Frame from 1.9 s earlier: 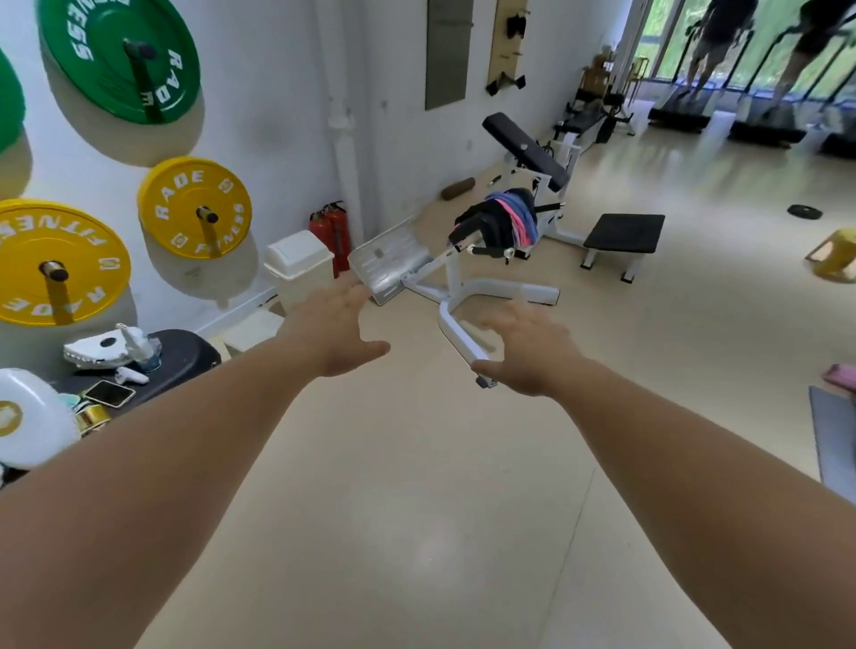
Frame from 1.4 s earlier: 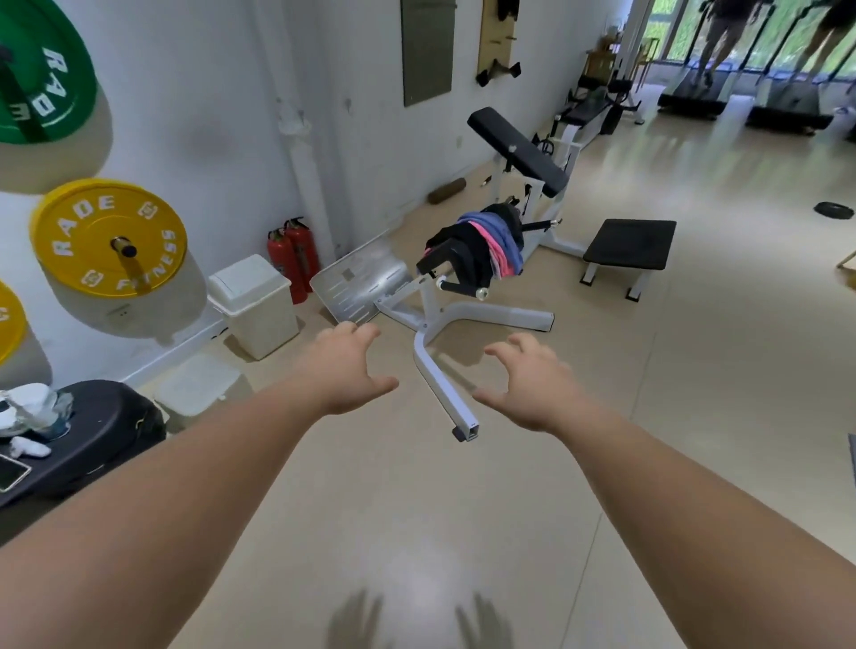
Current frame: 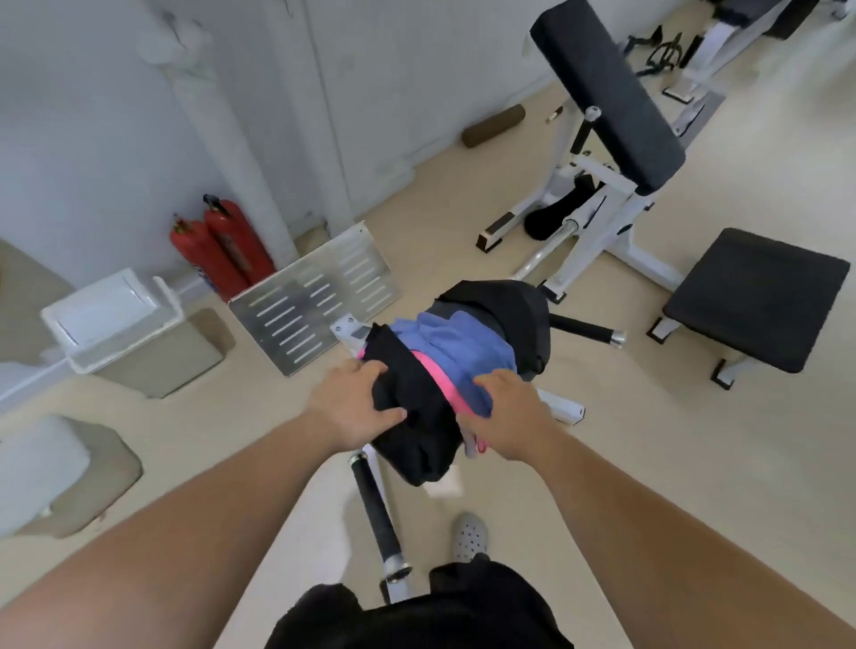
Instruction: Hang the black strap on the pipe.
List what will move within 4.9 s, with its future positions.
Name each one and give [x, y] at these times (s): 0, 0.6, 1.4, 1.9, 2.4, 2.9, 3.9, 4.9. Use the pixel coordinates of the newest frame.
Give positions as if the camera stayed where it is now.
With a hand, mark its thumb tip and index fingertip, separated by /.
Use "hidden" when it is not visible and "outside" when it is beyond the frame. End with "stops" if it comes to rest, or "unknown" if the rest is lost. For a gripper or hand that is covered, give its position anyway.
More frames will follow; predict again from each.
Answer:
black padded strap: [413, 399] [405, 394] [403, 389] [377, 325] [437, 356] [429, 339] [282, 317] outside
black padded strap: [500, 308] [500, 308] [500, 308] [500, 308] [500, 308] [494, 309] [425, 214] outside
left hand: [408, 412]/[383, 372] [403, 348]/[381, 343] [386, 348]/[357, 323] [331, 275]/[301, 256] [450, 356]/[451, 324] [438, 314]/[439, 314] [257, 312]/[273, 301] outside
right hand: [457, 413]/[477, 380] [436, 364]/[446, 335] [435, 354]/[445, 332] [422, 371]/[443, 376] [441, 324]/[432, 324] [526, 328]/[529, 350] [429, 190]/[404, 186] outside

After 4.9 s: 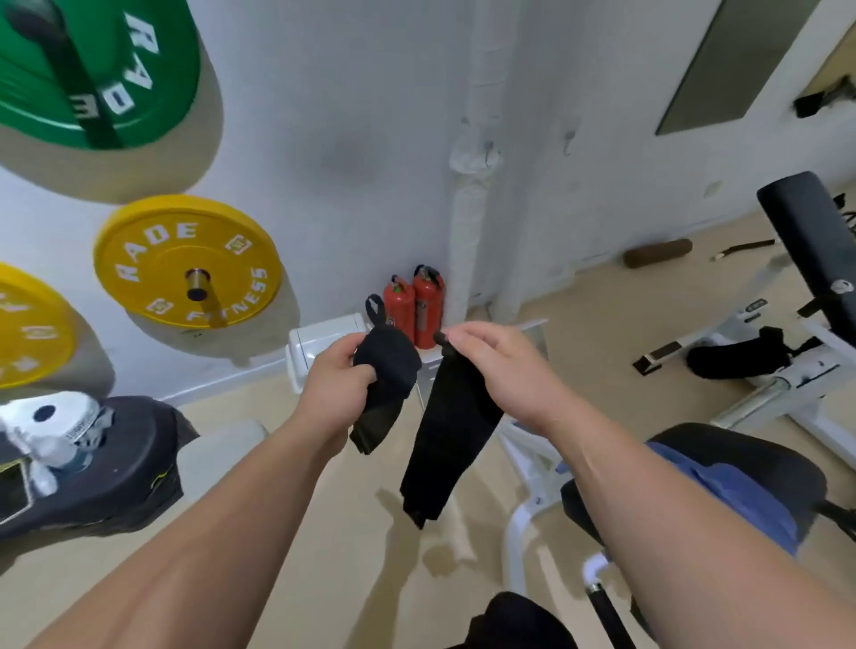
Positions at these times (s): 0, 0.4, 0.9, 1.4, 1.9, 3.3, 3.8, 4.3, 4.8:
black padded strap: [384, 375] [394, 407] [387, 311] [410, 273] [435, 273] [476, 259] [474, 252] stops
black padded strap: [451, 426] [442, 390] [441, 307] [422, 260] [445, 253] [481, 254] [478, 250] [472, 253] [472, 253]
left hand: [370, 378]/[387, 342] [393, 336]/[413, 320] [386, 230]/[399, 232] [400, 177]/[409, 174] [430, 179]/[447, 166] [485, 167]/[488, 173] [480, 172]/[485, 175] [478, 174]/[481, 171] [489, 173]/[489, 173]
right hand: [449, 335]/[433, 345] [391, 302]/[385, 290] [432, 225]/[428, 217] [407, 154]/[403, 159] [434, 149]/[436, 150] [497, 167]/[496, 170] [491, 173]/[490, 175] [499, 174]/[499, 173] [522, 185]/[525, 189]

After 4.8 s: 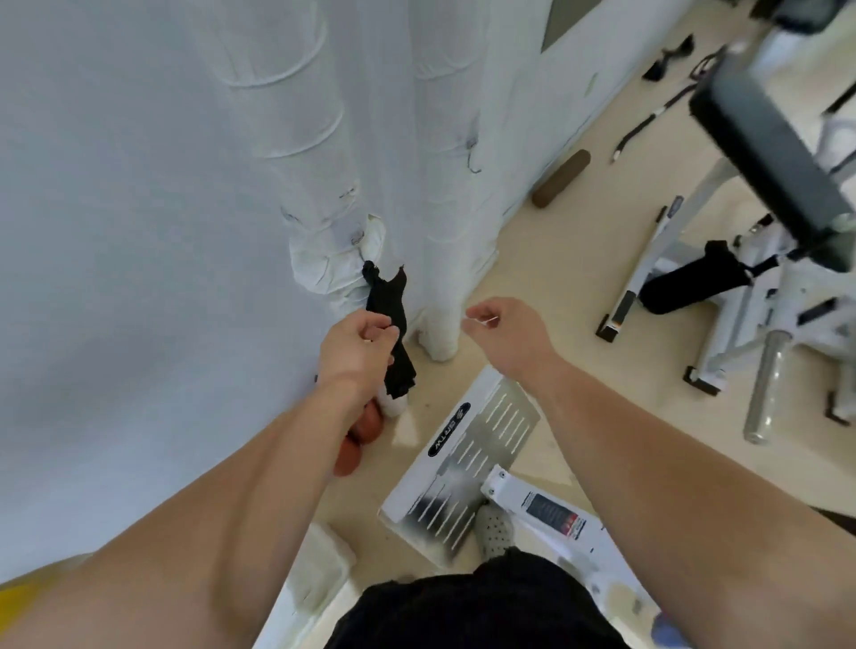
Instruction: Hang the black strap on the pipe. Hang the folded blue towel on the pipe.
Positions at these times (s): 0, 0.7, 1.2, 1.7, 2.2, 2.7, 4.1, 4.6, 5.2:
blue towel: [669, 632] [669, 632] outside outside outside outside outside [571, 579] [594, 419]
left hand: [392, 326]/[391, 323] [721, 592]/[704, 562] outside outside outside outside [390, 617]/[391, 611] [524, 510]/[500, 507] [537, 400]/[532, 394]
right hand: [464, 322]/[466, 316] outside/[770, 633] outside outside outside outside [662, 566]/[643, 568] [567, 459]/[562, 466] [630, 347]/[611, 321]

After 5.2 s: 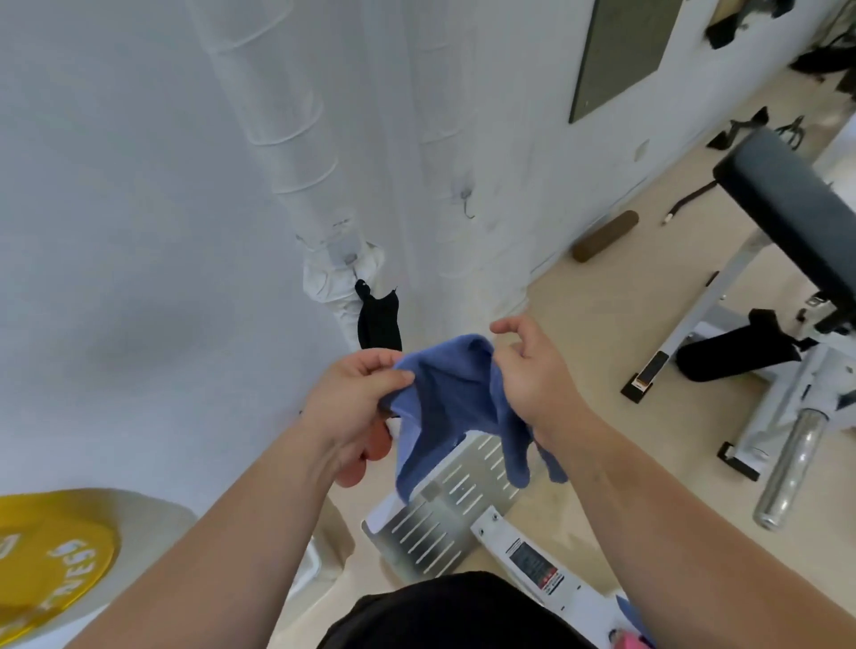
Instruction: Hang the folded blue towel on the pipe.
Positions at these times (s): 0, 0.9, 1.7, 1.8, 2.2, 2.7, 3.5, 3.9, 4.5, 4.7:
blue towel: [455, 399] [428, 376] [459, 417] [454, 415] [414, 382] [409, 372] [455, 404] [439, 410] [454, 399] [456, 386]
left hand: [413, 378]/[415, 375] [401, 321]/[405, 303] [437, 345]/[453, 340] [447, 345]/[454, 334] [373, 284]/[381, 283] [310, 301]/[320, 303] [404, 336]/[411, 341] [428, 345]/[439, 343] [407, 321]/[415, 322] [403, 344]/[406, 319]
right hand: [508, 352]/[493, 329] [433, 374]/[437, 379] [451, 348]/[456, 349] [453, 345]/[459, 345] [472, 389]/[482, 389] [511, 365]/[520, 370] [502, 347]/[499, 343] [457, 366]/[445, 343] [476, 341]/[472, 335] [465, 343]/[473, 314]

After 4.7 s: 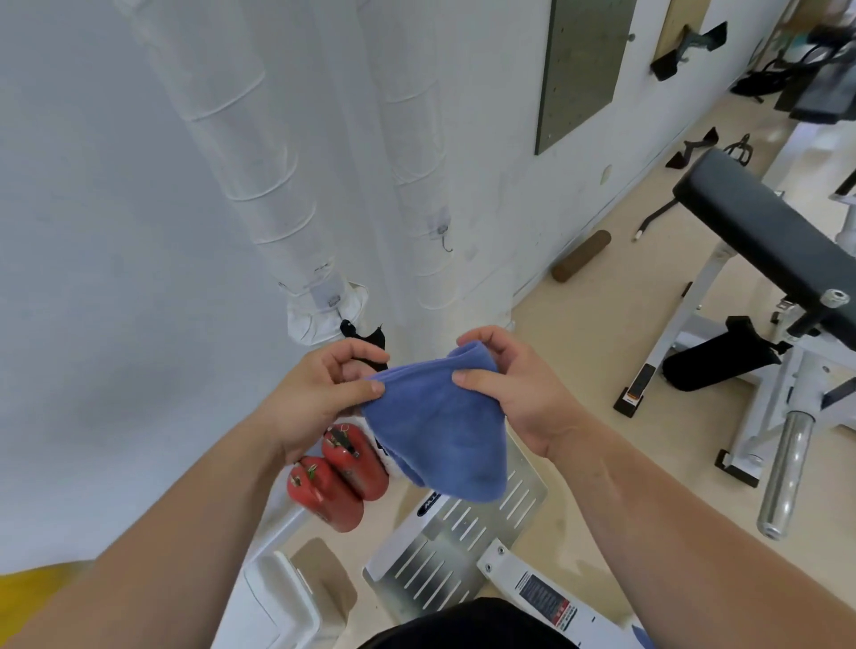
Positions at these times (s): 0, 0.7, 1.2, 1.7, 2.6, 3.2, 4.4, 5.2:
blue towel: [445, 426] [432, 407] [419, 412] [455, 417] [441, 418] [446, 389] [252, 352] [370, 270]
left hand: [390, 388]/[391, 362] [411, 334]/[407, 343] [316, 350]/[339, 341] [372, 398]/[384, 358] [415, 416]/[460, 375] [400, 385]/[371, 327] [288, 386]/[287, 347] [361, 302]/[354, 268]
right hand: [451, 381]/[457, 351] [453, 390]/[452, 379] [505, 424]/[489, 413] [521, 408]/[518, 384] [447, 392]/[444, 334] [483, 342]/[491, 310] [347, 377]/[326, 330] [417, 274]/[404, 267]

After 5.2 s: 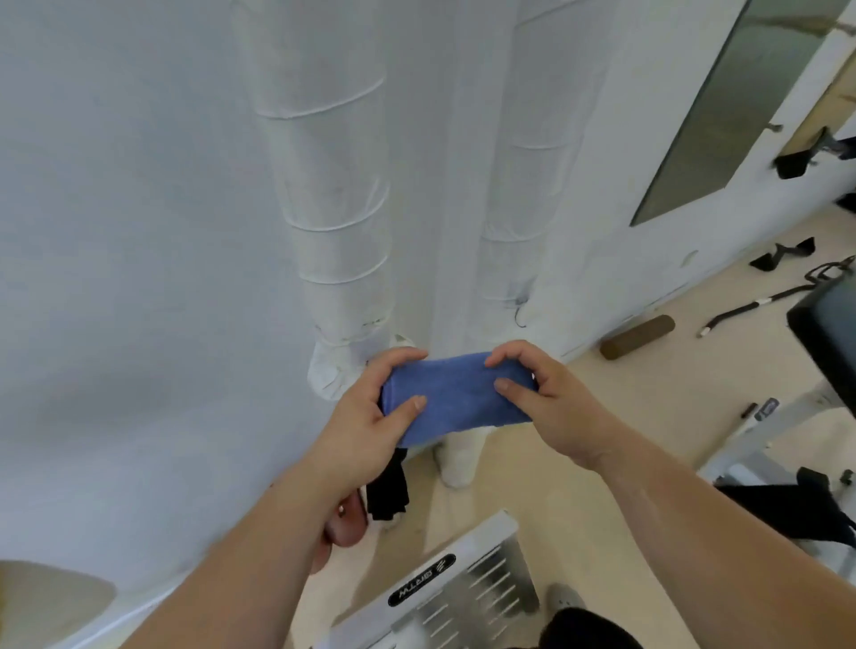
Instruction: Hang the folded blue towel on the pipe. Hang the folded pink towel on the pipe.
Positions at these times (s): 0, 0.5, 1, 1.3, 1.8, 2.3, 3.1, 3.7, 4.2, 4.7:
blue towel: [456, 395] [553, 318] [521, 299] [517, 308] [519, 306] [521, 306] [535, 309] [522, 320] [522, 320] hidden
left hand: [418, 400]/[422, 356] [545, 335]/[541, 315] [507, 321]/[512, 307] [504, 328]/[505, 316] [521, 320]/[503, 320] [522, 321]/[505, 323] [521, 337]/[511, 331] [424, 470]/[416, 425] outside outside
right hand: [499, 382]/[487, 372] [570, 332]/[569, 312] [539, 312]/[544, 299] [534, 320]/[542, 307] [531, 315]/[543, 307] [533, 318]/[541, 311] [554, 329]/[558, 315] [496, 495]/[518, 464] outside outside

